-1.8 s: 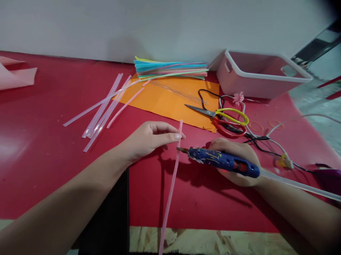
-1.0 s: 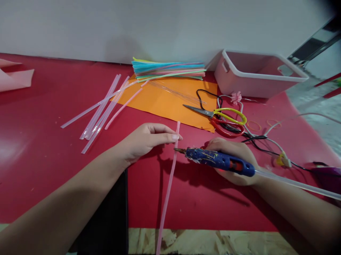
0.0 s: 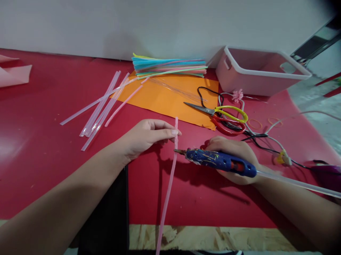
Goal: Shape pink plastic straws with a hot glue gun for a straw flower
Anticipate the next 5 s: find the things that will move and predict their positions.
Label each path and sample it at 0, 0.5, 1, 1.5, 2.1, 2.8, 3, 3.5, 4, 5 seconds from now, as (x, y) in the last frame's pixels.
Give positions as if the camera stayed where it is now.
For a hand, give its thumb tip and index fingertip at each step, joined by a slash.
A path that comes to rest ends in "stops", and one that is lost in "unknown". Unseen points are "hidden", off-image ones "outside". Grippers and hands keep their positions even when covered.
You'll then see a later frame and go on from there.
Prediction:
pink plastic straw: (171, 181) (170, 181) (167, 182) (164, 191) (161, 194) (162, 194) (163, 195) (165, 195) (168, 197) (164, 197)
blue hot glue gun: (218, 161) (218, 164) (213, 166) (208, 155) (199, 148) (201, 147) (201, 149) (202, 154) (203, 162) (209, 149)
left hand: (181, 135)/(179, 136) (181, 135)/(179, 136) (177, 137)/(173, 135) (171, 140)/(178, 128) (169, 140)/(169, 139) stops
right hand: (213, 170)/(205, 156) (214, 169)/(204, 159) (215, 173)/(201, 160) (228, 145)/(209, 148) (203, 135)/(197, 138) (203, 136)/(194, 139) (204, 138)/(194, 141) (205, 141)/(195, 146) (207, 149)/(196, 154) (215, 142)/(204, 142)

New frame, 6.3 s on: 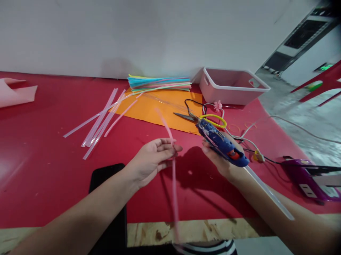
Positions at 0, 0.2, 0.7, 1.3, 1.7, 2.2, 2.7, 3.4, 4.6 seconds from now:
pink plastic straw: (174, 170) (177, 170) (158, 165) (156, 164) stops
blue hot glue gun: (221, 142) (218, 144) (212, 151) (209, 153) (206, 156) (206, 155) stops
left hand: (174, 150)/(172, 145) (182, 155)/(173, 153) (176, 149)/(172, 150) (174, 149)/(167, 151) (171, 149)/(166, 152) (171, 147)/(168, 147) (168, 149)/(167, 149) stops

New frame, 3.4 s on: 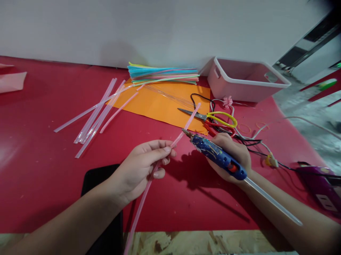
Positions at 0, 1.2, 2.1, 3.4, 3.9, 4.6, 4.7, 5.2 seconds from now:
blue hot glue gun: (216, 154) (216, 156) (216, 158) (216, 160) (215, 160) (216, 162) stops
left hand: (174, 151)/(172, 149) (172, 150)/(171, 148) (176, 151)/(169, 153) (178, 152)/(170, 153) (178, 151)/(172, 152) (176, 150)/(168, 149) (175, 150)/(165, 148) (177, 150)/(166, 151)

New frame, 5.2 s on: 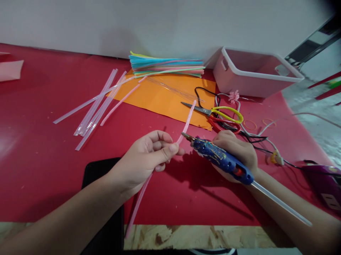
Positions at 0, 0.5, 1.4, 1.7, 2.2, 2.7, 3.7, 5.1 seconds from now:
pink plastic straw: (161, 159) (161, 159) (166, 158) (170, 166) (170, 168) (168, 158) (163, 148) (163, 148)
blue hot glue gun: (221, 159) (221, 159) (251, 145) (265, 139) (264, 138) (266, 134) (223, 147) (219, 155)
left hand: (180, 145)/(168, 145) (179, 145)/(168, 144) (182, 147)/(176, 147) (190, 155)/(183, 157) (192, 162)/(186, 163) (183, 152)/(181, 156) (176, 140)/(173, 144) (176, 141)/(174, 145)

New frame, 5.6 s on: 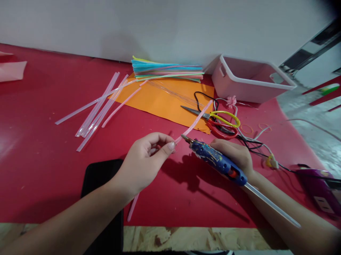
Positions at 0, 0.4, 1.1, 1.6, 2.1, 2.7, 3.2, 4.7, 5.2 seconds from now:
pink plastic straw: (164, 150) (164, 150) (166, 151) (171, 147) (171, 147) (171, 148) (171, 149) stops
blue hot glue gun: (217, 161) (216, 162) (216, 163) (228, 160) (227, 158) (225, 156) (223, 158) (219, 161) (218, 162)
right hand: (210, 158)/(203, 153) (209, 158)/(202, 154) (209, 159)/(201, 156) (212, 155)/(212, 155) unknown

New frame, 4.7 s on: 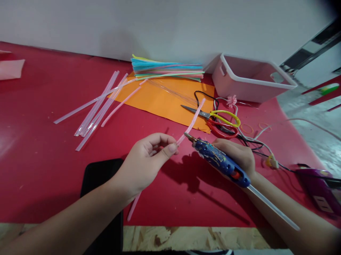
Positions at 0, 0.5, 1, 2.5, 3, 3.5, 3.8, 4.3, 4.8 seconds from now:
blue hot glue gun: (220, 160) (219, 162) (218, 162) (224, 155) (222, 161) (221, 162) (220, 163) (220, 164) (222, 157)

